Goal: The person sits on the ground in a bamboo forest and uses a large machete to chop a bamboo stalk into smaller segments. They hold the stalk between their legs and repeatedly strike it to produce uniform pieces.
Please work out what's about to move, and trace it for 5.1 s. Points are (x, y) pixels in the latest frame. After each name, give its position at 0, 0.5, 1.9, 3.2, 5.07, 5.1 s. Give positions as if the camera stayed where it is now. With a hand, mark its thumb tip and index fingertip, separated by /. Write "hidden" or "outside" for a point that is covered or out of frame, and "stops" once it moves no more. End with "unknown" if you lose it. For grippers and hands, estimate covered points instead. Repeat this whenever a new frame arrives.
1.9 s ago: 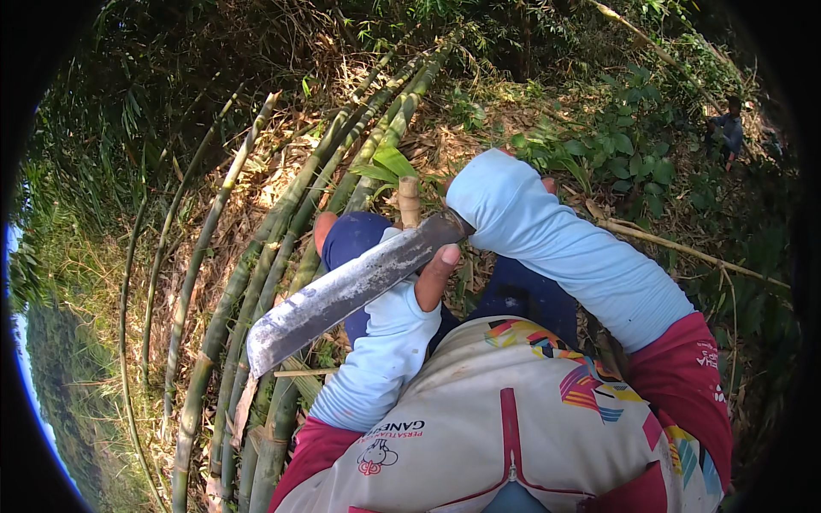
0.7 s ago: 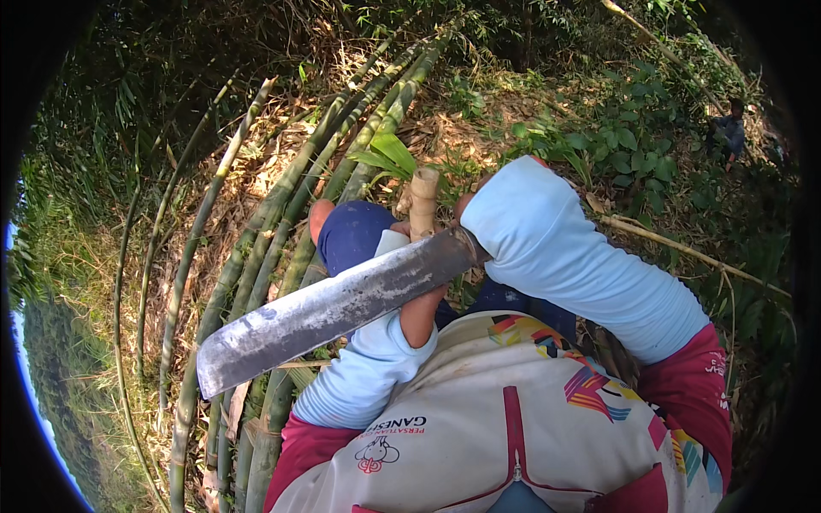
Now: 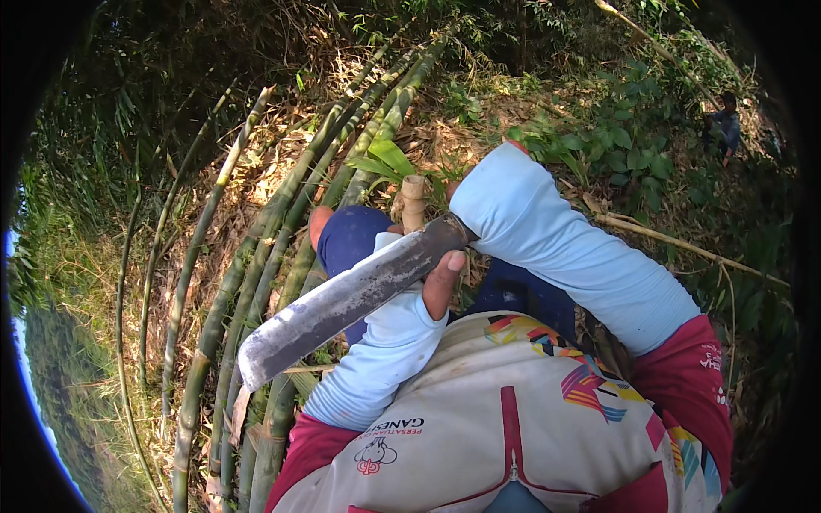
large steel machete: (359, 292) (351, 281) (365, 295) (354, 306) (356, 312) (355, 313)
short tan bamboo stick: (413, 215) (411, 215) (420, 222) (421, 229) (432, 232) (433, 232)
left hand: (463, 254)/(433, 237) (397, 221)/(419, 224) (462, 263)/(430, 245) (411, 235)/(427, 231) (420, 246)/(421, 240) (420, 252)/(419, 242)
right hand: (468, 228)/(478, 215) (478, 242)/(480, 233) (487, 236)/(485, 224) (476, 249)/(481, 237) (488, 249)/(491, 237) (488, 250)/(491, 238)

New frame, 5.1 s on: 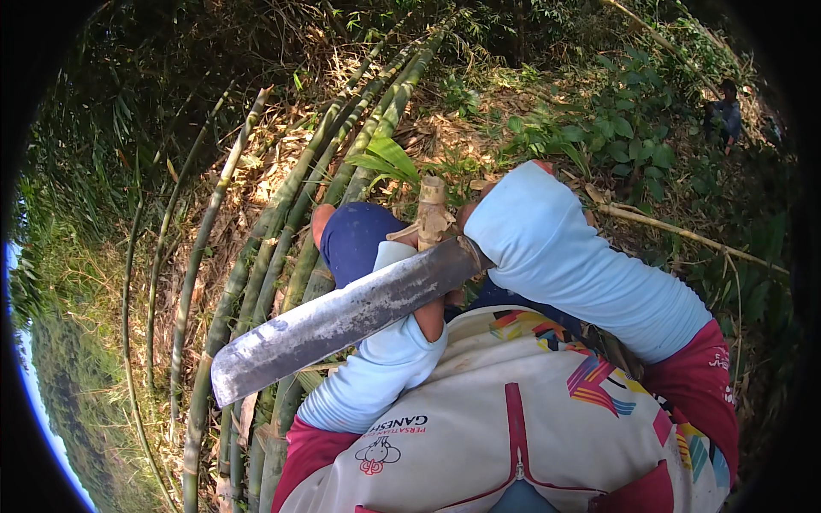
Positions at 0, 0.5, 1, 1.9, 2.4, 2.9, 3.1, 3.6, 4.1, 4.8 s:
large steel machete: (355, 313) (364, 305) (354, 254) (357, 298) (366, 296) (359, 283) (358, 289) (360, 302) (359, 306) (361, 314)
short tan bamboo stick: (431, 228) (433, 226) (426, 206) (427, 218) (426, 223) (434, 218) (429, 218) (431, 223) (439, 227) (445, 230)
left hand: (419, 249)/(418, 239) (471, 273)/(440, 246) (442, 248)/(438, 234) (415, 239)/(441, 256) (462, 267)/(441, 249) (421, 238)/(428, 231) (425, 232)/(430, 231) (440, 245)/(423, 239) (459, 256)/(442, 242) (477, 279)/(448, 241)

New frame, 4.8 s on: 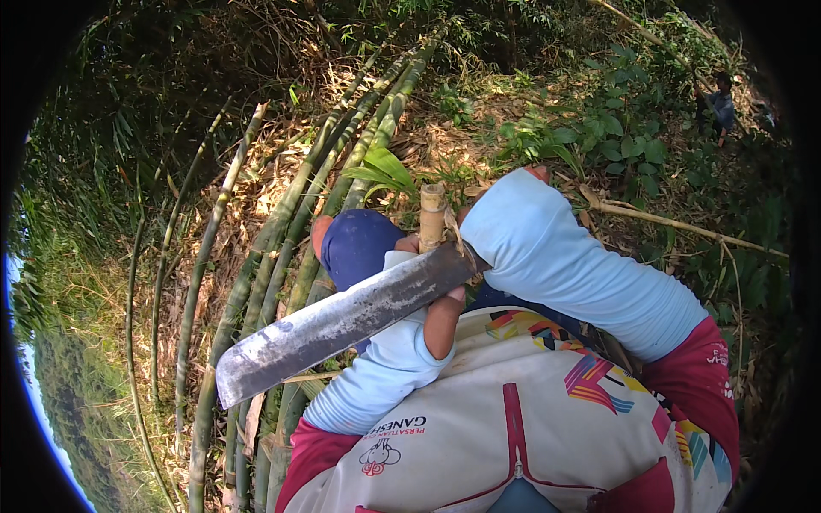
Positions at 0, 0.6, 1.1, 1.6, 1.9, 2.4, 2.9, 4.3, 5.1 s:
large steel machete: (355, 315) (359, 293) (350, 268) (349, 289) (354, 302) (358, 288) (343, 292) (353, 292) (331, 297)
short tan bamboo stick: (431, 232) (416, 223) (424, 217) (421, 221) (419, 228) (417, 224) (413, 229) (409, 227) (387, 238)
left hand: (464, 277)/(435, 242) (456, 258)/(430, 244) (424, 235)/(436, 244) (426, 237)/(423, 232) (453, 276)/(432, 248) (454, 260)/(429, 245) (392, 243)/(416, 240) (439, 266)/(421, 248) (378, 257)/(395, 252)
right hand: (481, 253)/(487, 245) (479, 241)/(477, 233) (476, 254)/(481, 240) (478, 247)/(484, 235) (476, 250)/(479, 239) (480, 240)/(484, 234) (475, 259)/(472, 249) (487, 247)/(478, 241) (453, 259)/(458, 248)

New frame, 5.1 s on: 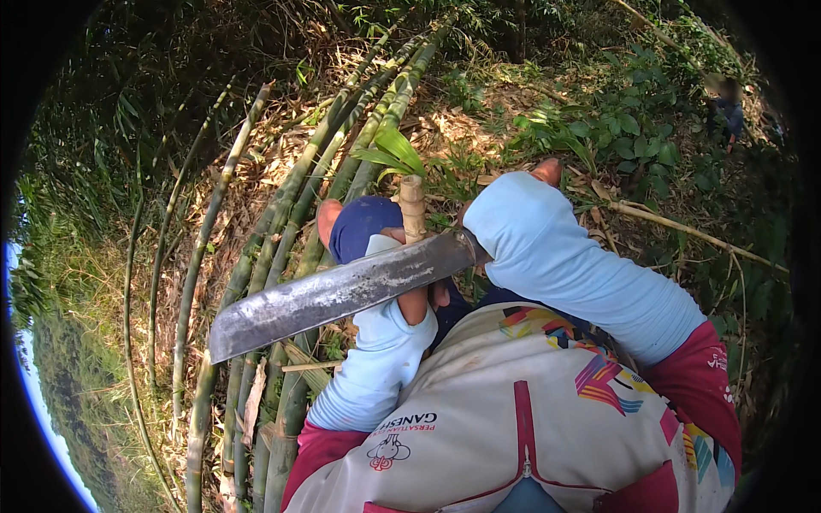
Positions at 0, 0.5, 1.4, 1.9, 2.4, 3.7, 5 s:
large steel machete: (350, 287) (355, 305) (364, 245) (362, 288) (364, 299) (378, 304) (369, 302)
short tan bamboo stick: (414, 226) (424, 234) (432, 211) (432, 223) (440, 227) (445, 236) (458, 235)
left hand: (405, 246)/(421, 241) (427, 245)/(425, 229) (448, 255)/(436, 230) (429, 242)/(429, 238) (443, 242)/(443, 244) (490, 283)/(453, 261) (459, 253)/(452, 241)
right hand: (483, 252)/(489, 241) (487, 255)/(491, 241) (491, 241)/(495, 232) (500, 250)/(496, 238) (494, 255)/(497, 244) (507, 250)/(501, 242) (513, 269)/(510, 261)

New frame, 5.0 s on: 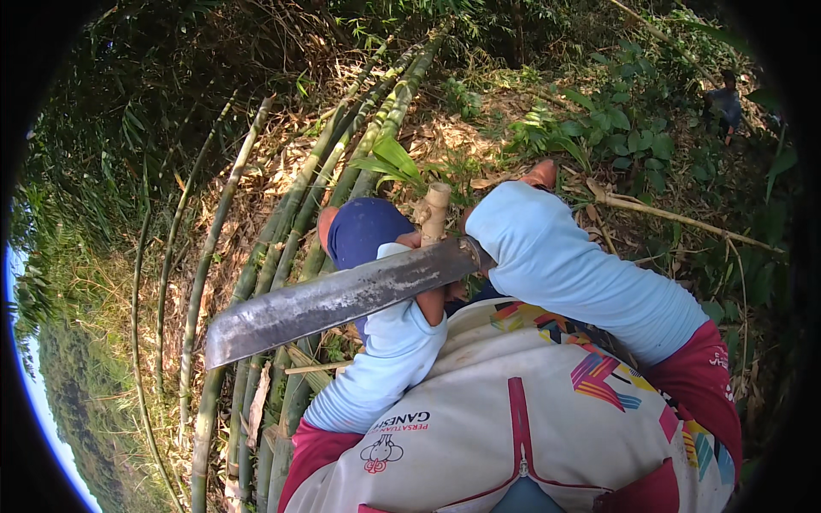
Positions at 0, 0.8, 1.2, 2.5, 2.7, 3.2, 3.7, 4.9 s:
large steel machete: (353, 294) (374, 274) (370, 190) (585, 260) (604, 290) (601, 315) (596, 305) hidden
short tan bamboo stick: (432, 228) (433, 215) (421, 221) (387, 260) (380, 262) (390, 258) (441, 256) (515, 253)
left hand: (432, 244)/(429, 235) (474, 259)/(446, 235) (426, 231)/(421, 218) (355, 196)/(384, 191) (349, 205)/(377, 202) (376, 222)/(397, 220) (437, 252)/(453, 253) (513, 252)/(518, 260)
right hand: (488, 258)/(485, 251) (482, 234)/(485, 225) (443, 249)/(460, 239) (592, 316)/(606, 308) (610, 340)/(620, 333) (616, 350)/(620, 341) (611, 339)/(612, 331) (574, 264)/(593, 212)

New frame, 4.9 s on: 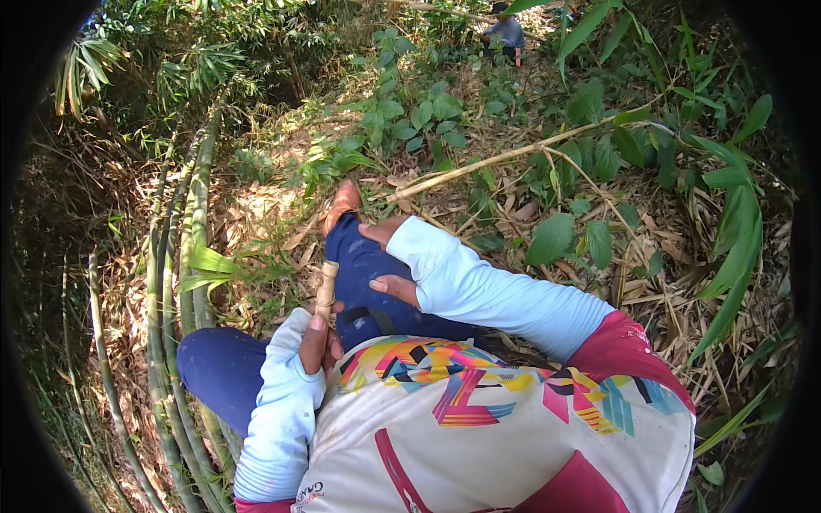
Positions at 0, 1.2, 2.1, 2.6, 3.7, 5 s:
short tan bamboo stick: (322, 310) (194, 452) (208, 440) (253, 352) (197, 430) (222, 335)
left hand: (316, 314)/(333, 312) (219, 358)/(218, 374) (245, 358)/(245, 369) (253, 356)/(255, 369) (240, 331)/(235, 343) (224, 336)/(221, 317)
right hand: (378, 287)/(369, 229) (238, 346)/(241, 334) (231, 346)/(254, 326) (269, 344)/(250, 332) (263, 325)/(261, 321) (401, 283)/(384, 259)

